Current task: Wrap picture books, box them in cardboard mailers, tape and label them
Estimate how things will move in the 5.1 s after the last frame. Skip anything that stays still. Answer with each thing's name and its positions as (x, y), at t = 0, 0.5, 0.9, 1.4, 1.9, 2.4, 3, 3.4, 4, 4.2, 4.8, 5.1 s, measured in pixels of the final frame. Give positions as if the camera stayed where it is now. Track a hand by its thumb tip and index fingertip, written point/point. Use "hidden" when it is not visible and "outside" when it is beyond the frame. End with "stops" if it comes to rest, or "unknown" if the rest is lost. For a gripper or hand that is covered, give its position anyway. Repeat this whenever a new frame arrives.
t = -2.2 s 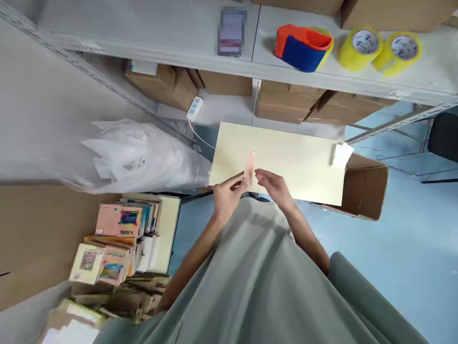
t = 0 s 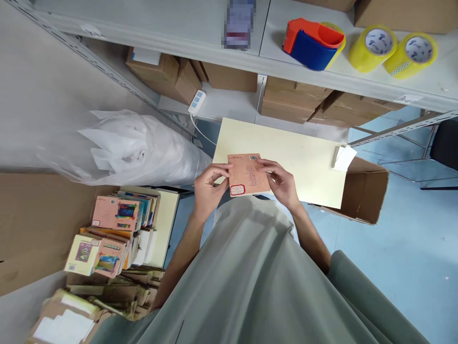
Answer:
small pink picture book: (248, 175) (246, 162) (249, 165) (248, 170) (248, 171) (264, 163) (255, 158) (239, 158) (214, 166) (216, 163) (219, 152) (220, 143)
left hand: (234, 175)/(227, 177) (234, 169)/(229, 171) (236, 172)/(235, 165) (236, 167)/(231, 175) (229, 166)/(235, 172) (259, 184)/(265, 186) (242, 165)/(238, 154) (228, 166)/(226, 160) (215, 172)/(213, 167) (214, 175)/(213, 167) (213, 163)/(219, 156) (216, 155)/(220, 145)
right hand: (265, 173)/(259, 172) (263, 167)/(262, 169) (263, 169)/(262, 167) (261, 163)/(263, 175) (269, 163)/(263, 173) (253, 174)/(251, 170) (258, 168)/(257, 169) (241, 167)/(240, 169) (224, 174)/(223, 176) (230, 166)/(232, 169) (235, 159)/(233, 159) (236, 151)/(237, 148)

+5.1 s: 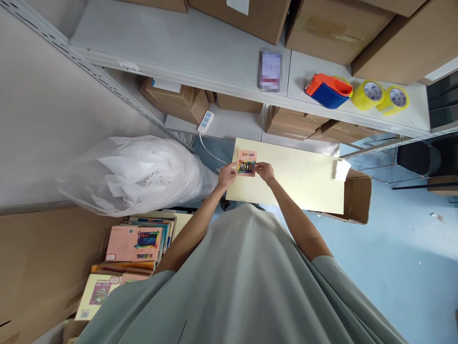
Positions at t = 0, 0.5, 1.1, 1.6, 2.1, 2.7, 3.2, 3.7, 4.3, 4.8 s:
white foam wrapping sheet: hidden hidden hidden hidden hidden (131, 176) (153, 170) (217, 164) (283, 171) (297, 185)
left hand: (238, 173)/(240, 164) (227, 179)/(231, 171) (159, 187)/(159, 178) (164, 169)/(148, 160) (152, 167)/(137, 167) (178, 197)/(149, 177) (149, 182)/(105, 169) (191, 169)/(191, 167) (250, 168)/(260, 159) (272, 176)/(273, 177)
right hand: (255, 169)/(254, 166) (253, 170)/(249, 169) (201, 176)/(206, 175) (169, 184)/(175, 182) (171, 180)/(180, 179) (118, 189)/(129, 168) (149, 159)/(172, 162) (237, 151)/(244, 153) (316, 168)/(316, 176) (323, 182)/(328, 189)

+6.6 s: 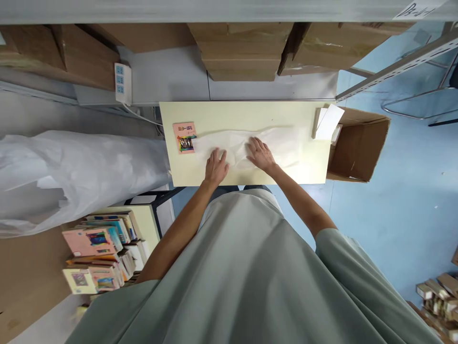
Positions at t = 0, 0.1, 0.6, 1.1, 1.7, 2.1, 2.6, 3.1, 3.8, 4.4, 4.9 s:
white foam wrapping sheet: (247, 150) (246, 148) (247, 148) (246, 150) (246, 158) (250, 163) (240, 152) stops
left hand: (229, 165)/(226, 150) (232, 167)/(225, 146) (229, 171)/(218, 137) (231, 174)/(233, 168) (223, 161)/(225, 158) (209, 152)/(204, 152) (192, 139)/(192, 132) (235, 153)/(233, 141) (235, 167)/(222, 137) (231, 163)/(223, 146) (205, 157)/(205, 144)
right hand: (246, 155)/(245, 144) (243, 155)/(244, 141) (274, 159)/(285, 138) (265, 171)/(262, 169) (270, 171)/(270, 169) (300, 154)/(300, 158) (292, 140)/(291, 140) (250, 153)/(248, 141) (270, 159)/(282, 144) (240, 162)/(244, 144) (241, 163)/(246, 144)

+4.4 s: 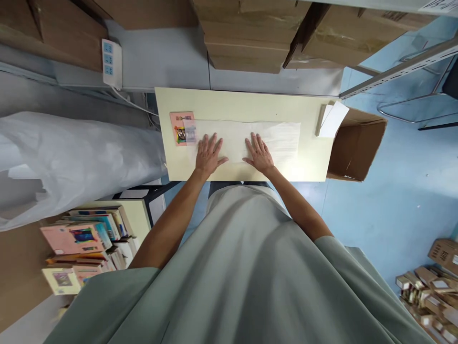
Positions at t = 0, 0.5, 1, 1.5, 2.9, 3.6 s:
small pink picture book: (184, 129) (184, 129) (184, 129) (184, 129) (273, 149) (272, 147)
left hand: (232, 158)/(224, 139) (205, 150)/(205, 137) (176, 145)/(182, 138) (179, 142)/(177, 133) (265, 155)/(262, 156) (265, 154)/(261, 154)
right hand: (242, 157)/(246, 139) (242, 158)/(248, 139) (209, 164)/(211, 143) (193, 164)/(195, 146) (280, 160)/(278, 164) (290, 160)/(291, 160)

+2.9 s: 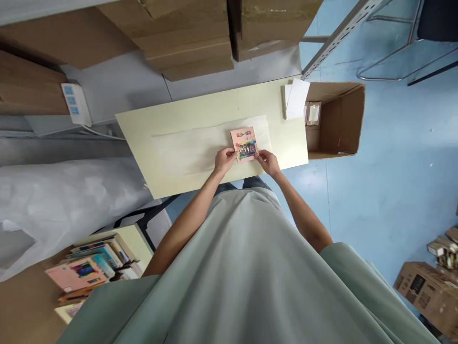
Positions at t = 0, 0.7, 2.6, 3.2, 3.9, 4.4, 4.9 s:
small pink picture book: (245, 144) (246, 142) (242, 142) (241, 140) (237, 143) (228, 147) (223, 148)
white foam wrapping sheet: (210, 146) (210, 146) (206, 147) (205, 147) (199, 146) (196, 146) (194, 148)
right hand: (254, 153)/(256, 158) (268, 151)/(269, 150) (249, 133)/(251, 132) (245, 126)/(248, 131) (244, 133)/(236, 129) (225, 128)/(225, 128) (219, 130)/(220, 128)

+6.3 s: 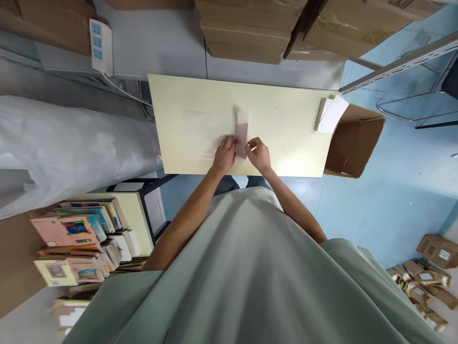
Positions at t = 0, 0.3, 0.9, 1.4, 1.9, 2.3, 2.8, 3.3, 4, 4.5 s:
small pink picture book: (243, 137) (231, 130) (223, 133) (224, 137) (207, 135) (197, 131) (197, 134) (197, 135) (173, 115) (168, 120)
white foam wrapping sheet: (218, 134) (212, 134) (210, 134) (212, 136) (201, 133) (196, 132) (196, 134) (197, 135) (173, 115) (167, 118)
left hand: (235, 152)/(240, 140) (214, 153)/(217, 141) (200, 159)/(208, 146) (211, 166)/(221, 151) (203, 165)/(209, 149) (191, 165)/(198, 150) (186, 164)/(194, 152) (195, 157)/(200, 144) (175, 140)/(179, 128) (164, 154)/(166, 139)
right hand: (247, 146)/(246, 144) (227, 145)/(228, 144) (220, 145)/(224, 145) (235, 151)/(238, 150) (212, 151)/(217, 151) (193, 149)/(196, 147) (193, 150)/(194, 147) (210, 150)/(213, 143) (185, 134)/(189, 128) (186, 144)/(188, 142)

